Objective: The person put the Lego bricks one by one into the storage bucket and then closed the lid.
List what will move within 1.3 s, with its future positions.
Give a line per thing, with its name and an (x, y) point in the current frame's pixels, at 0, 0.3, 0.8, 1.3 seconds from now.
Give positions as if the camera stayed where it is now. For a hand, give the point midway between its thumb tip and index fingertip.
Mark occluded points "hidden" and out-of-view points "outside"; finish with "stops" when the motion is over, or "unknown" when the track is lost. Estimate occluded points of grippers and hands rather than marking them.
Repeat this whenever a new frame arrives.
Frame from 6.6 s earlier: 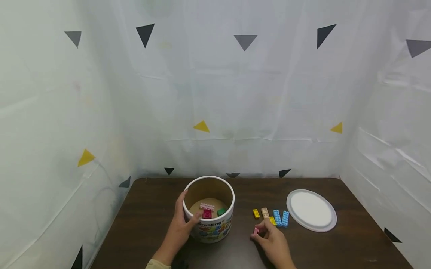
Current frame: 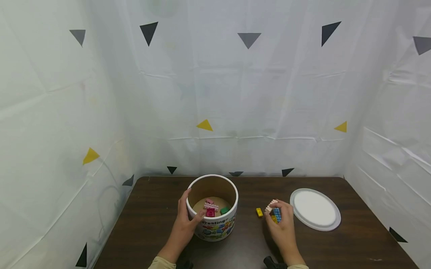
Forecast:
long beige Lego brick: (271, 206) (271, 207) (261, 199) (234, 170)
right hand: (267, 206) (267, 207) (261, 194) (236, 167)

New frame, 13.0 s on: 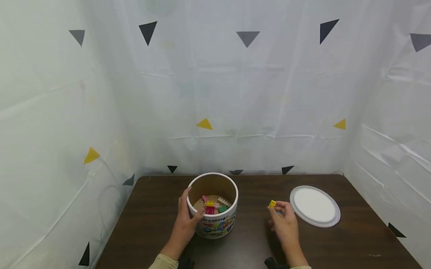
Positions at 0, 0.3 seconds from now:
yellow Lego brick: (272, 204) (253, 192)
right hand: (270, 202) (253, 189)

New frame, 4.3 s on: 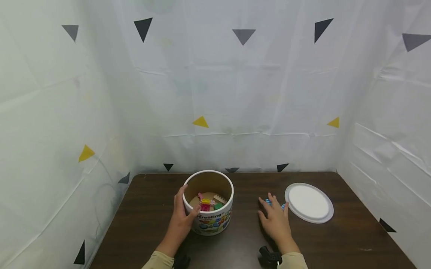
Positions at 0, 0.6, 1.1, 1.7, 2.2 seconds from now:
long light blue Lego brick: (269, 203) (269, 207) (284, 199) (267, 211) (249, 216)
right hand: (260, 201) (267, 202) (282, 193) (265, 200) (258, 198)

